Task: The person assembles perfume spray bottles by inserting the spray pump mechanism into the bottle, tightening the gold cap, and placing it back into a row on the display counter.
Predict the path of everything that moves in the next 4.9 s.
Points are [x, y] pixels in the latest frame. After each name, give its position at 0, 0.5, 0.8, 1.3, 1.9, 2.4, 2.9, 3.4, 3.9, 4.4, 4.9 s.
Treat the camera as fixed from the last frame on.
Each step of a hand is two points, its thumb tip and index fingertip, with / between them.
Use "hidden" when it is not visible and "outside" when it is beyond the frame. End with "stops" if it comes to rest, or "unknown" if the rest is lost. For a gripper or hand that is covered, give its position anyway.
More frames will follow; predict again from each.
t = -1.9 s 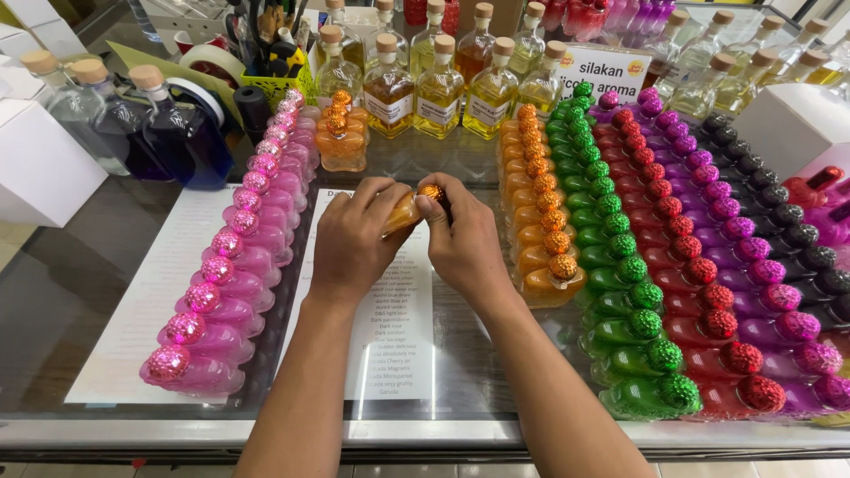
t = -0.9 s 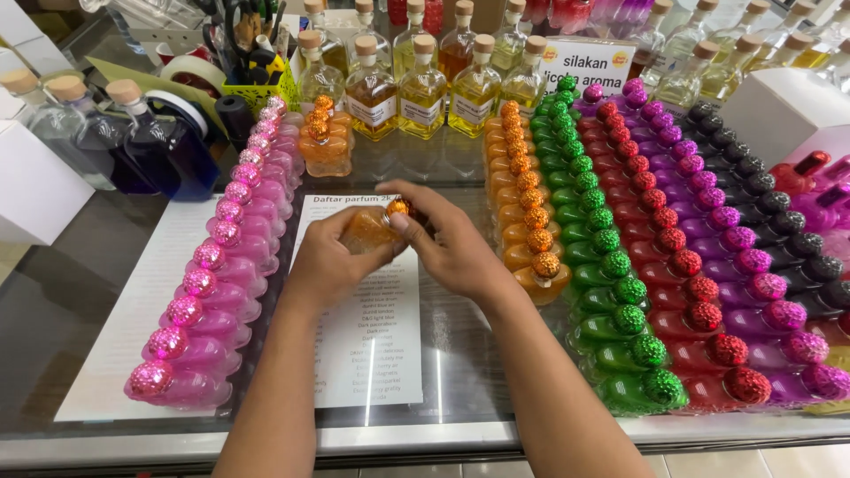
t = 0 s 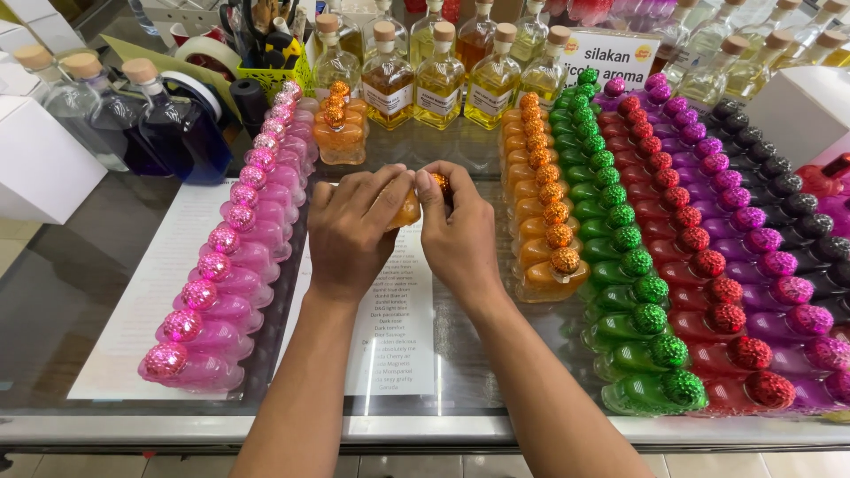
orange glass perfume bottle: [402, 208] [391, 231] [365, 209] [358, 207] [388, 220] [386, 216] [386, 217] [402, 218] [413, 228] [412, 221] [405, 223]
textured orange-gold ball cap: [438, 185] [431, 211] [513, 178] [468, 201] [464, 196] [468, 219] [423, 239] [431, 241] [431, 251] [430, 249] [424, 252]
left hand: [407, 192]/[417, 174] [425, 259]/[415, 232] [390, 216]/[382, 189] [387, 201]/[363, 182] [398, 209]/[392, 191] [397, 206]/[391, 184] [394, 201]/[389, 181] [404, 207]/[405, 187] [415, 217]/[420, 194] [417, 215]/[415, 189] [410, 215]/[407, 193]
right hand: [426, 174]/[423, 175] [417, 192]/[420, 205] [503, 154]/[497, 169] [472, 176]/[456, 185] [472, 179]/[453, 171] [479, 164]/[463, 200] [432, 196]/[394, 180] [440, 202]/[401, 182] [452, 213]/[412, 248] [444, 202]/[404, 242] [441, 206]/[406, 244]

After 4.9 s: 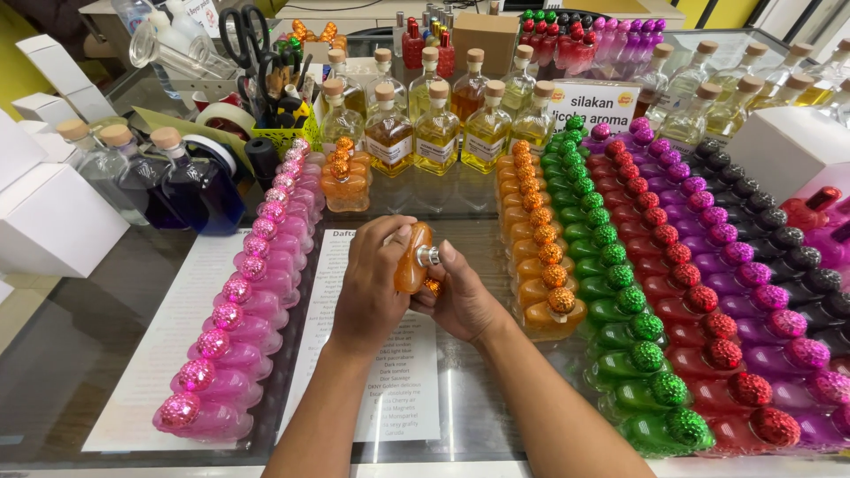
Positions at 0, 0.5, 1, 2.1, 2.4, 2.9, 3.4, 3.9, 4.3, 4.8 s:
orange glass perfume bottle: [413, 259] [376, 249] [396, 258] [406, 281] [409, 285] [408, 281] [385, 267] [384, 276] [381, 276] [386, 266]
textured orange-gold ball cap: [432, 285] [444, 244] [453, 237] [433, 254] [435, 257] [435, 258] [419, 242] [420, 254] [418, 255] [430, 253]
left hand: [418, 251]/[415, 232] [407, 250]/[383, 229] [429, 271]/[413, 251] [426, 270]/[406, 257] [425, 265]/[414, 260] [431, 273]/[409, 259] [388, 238]/[387, 240] [391, 239]/[388, 260] [392, 237]/[397, 257] [401, 261]/[381, 249]
right hand: [446, 242]/[415, 279] [451, 232]/[438, 209] [459, 201]/[439, 198] [441, 220]/[405, 212] [440, 218]/[403, 214] [438, 222]/[400, 223] [423, 235]/[411, 226] [412, 262]/[404, 234] [410, 265]/[402, 235] [420, 248]/[408, 248]

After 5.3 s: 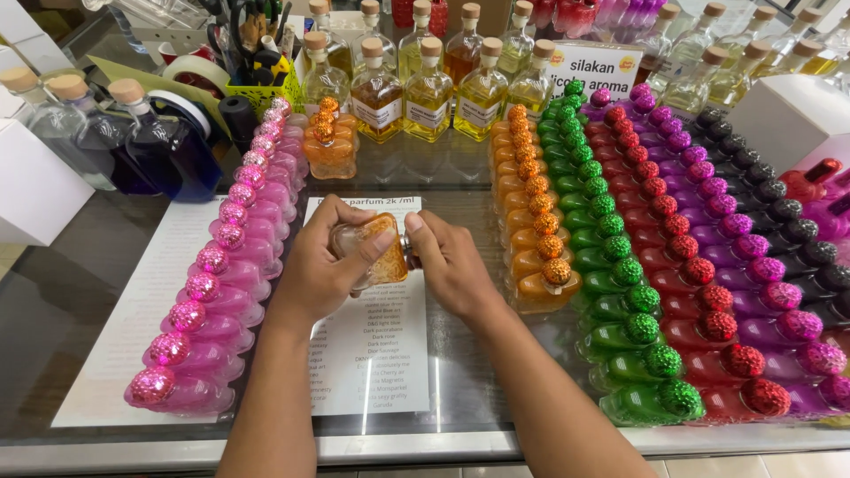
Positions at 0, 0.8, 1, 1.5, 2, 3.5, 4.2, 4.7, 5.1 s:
orange glass perfume bottle: [371, 251] [409, 256] [376, 250] [388, 254] [365, 238] [360, 186] [339, 173] stops
textured orange-gold ball cap: [416, 244] [416, 240] [416, 239] [420, 242] [399, 215] [359, 164] [335, 151] stops
left hand: [382, 242]/[370, 227] [424, 257]/[411, 247] [388, 231]/[378, 222] [400, 243]/[386, 236] [362, 203]/[358, 206] [284, 201]/[305, 196] [339, 200]/[350, 206] [545, 316]/[524, 277] [546, 316]/[528, 295]
right hand: [412, 215]/[408, 254] [418, 234]/[431, 265] [425, 204]/[424, 259] [423, 225]/[427, 267] [402, 221]/[388, 198] [361, 196]/[373, 170] [436, 166]/[434, 156] [586, 317]/[585, 271] [572, 307]/[552, 267]

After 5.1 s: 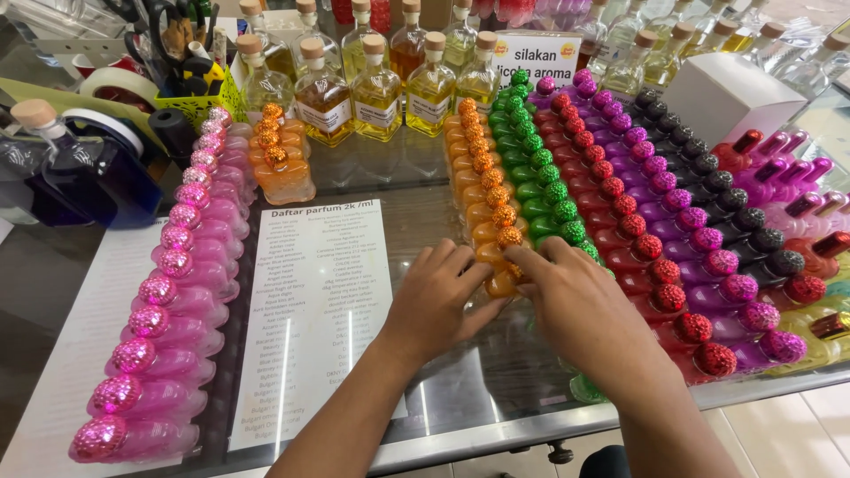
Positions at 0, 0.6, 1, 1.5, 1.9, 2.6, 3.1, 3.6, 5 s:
orange glass perfume bottle: [505, 280] [352, 228] [321, 217] [313, 210] [346, 223] [315, 211] [310, 209] [291, 207] [332, 230]
textured orange-gold ball cap: [518, 263] [358, 191] [326, 177] [317, 173] [377, 200] [417, 159] [358, 191] [441, 198] [353, 204]
silver spray pump with dip tube: hidden hidden hidden hidden hidden [405, 156] [354, 180] [444, 194] hidden
left hand: [504, 299]/[485, 280] [383, 228]/[369, 189] [353, 216]/[319, 178] [335, 204]/[305, 170] [349, 231]/[343, 180] [349, 212]/[332, 195] [346, 206]/[320, 176] [328, 201]/[306, 171] [366, 229]/[349, 201]
right hand: [527, 287]/[506, 250] [365, 228]/[383, 202] [331, 195]/[339, 197] [386, 195]/[389, 178] [356, 193]/[367, 200] [428, 152]/[410, 140] [358, 193]/[361, 162] [439, 161]/[432, 201] [342, 209]/[344, 182]

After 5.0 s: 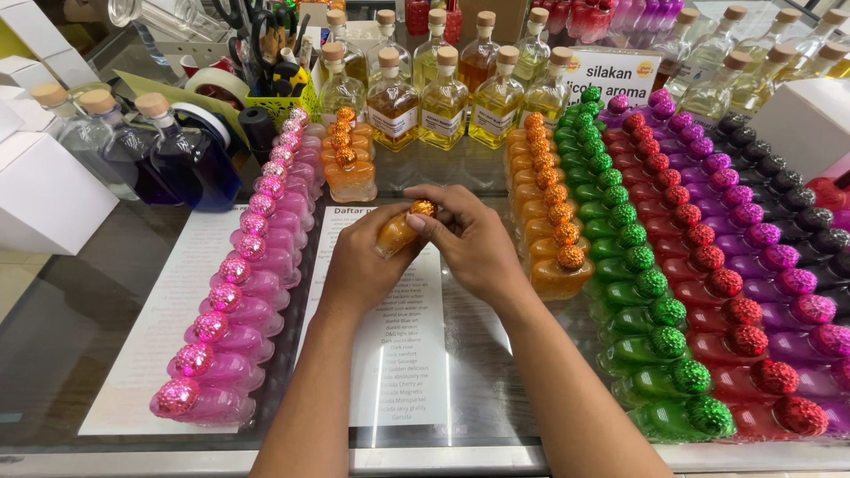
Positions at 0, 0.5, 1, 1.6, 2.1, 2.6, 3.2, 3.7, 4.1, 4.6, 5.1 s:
orange glass perfume bottle: [398, 234] [409, 246] [402, 239] [404, 245] [412, 227] [388, 226] [377, 221] [384, 230] [388, 248] [387, 244] [393, 232]
textured orange-gold ball cap: [421, 211] [422, 215] [422, 220] [425, 223] [448, 211] [476, 202] [454, 189] [410, 215] [413, 233] [406, 230] [397, 209]
silver spray pump with dip tube: hidden hidden hidden hidden hidden [409, 218] [388, 214] [398, 220] [405, 240] [400, 235] hidden
left hand: [428, 236]/[415, 207] [430, 258]/[421, 231] [422, 248]/[408, 228] [426, 261]/[410, 240] [413, 232]/[415, 205] [412, 218]/[405, 192] [401, 212]/[383, 187] [399, 224]/[394, 206] [403, 254]/[403, 237] [401, 247]/[397, 226] [411, 258]/[378, 181]
right hand: [410, 214]/[413, 189] [418, 215]/[435, 242] [415, 223]/[410, 200] [414, 223]/[406, 205] [423, 194]/[432, 216] [480, 165]/[453, 208] [467, 181]/[441, 178] [409, 220]/[402, 188] [414, 240]/[408, 214] [405, 234]/[406, 214] [392, 235]/[401, 206]

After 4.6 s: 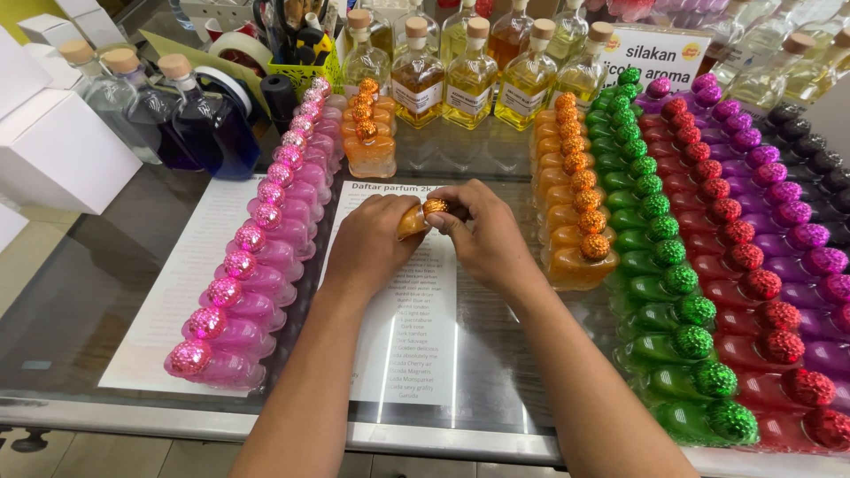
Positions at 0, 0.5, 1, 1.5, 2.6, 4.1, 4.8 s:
orange glass perfume bottle: [413, 222] [420, 210] [413, 187] [385, 170] [370, 177] stops
textured orange-gold ball cap: [434, 208] [426, 186] [412, 162] [379, 146] [365, 151] stops
orange glass perfume bottle: [582, 268] [582, 268] [582, 268] [582, 268] [582, 268] [450, 246] [424, 222]
textured orange-gold ball cap: [594, 246] [594, 246] [594, 246] [594, 246] [594, 246] [482, 232] [490, 254]
left hand: [424, 228]/[421, 205] [434, 238]/[406, 157] [321, 170]/[328, 152] [348, 174]/[360, 158] [358, 177]/[372, 160] [476, 263]/[465, 233] [434, 216]/[436, 187]
right hand: [429, 214]/[432, 194] [416, 214]/[426, 185] [408, 187]/[423, 164] [379, 187]/[408, 142] [430, 241]/[443, 206] [455, 231]/[463, 219] [458, 238]/[491, 230]

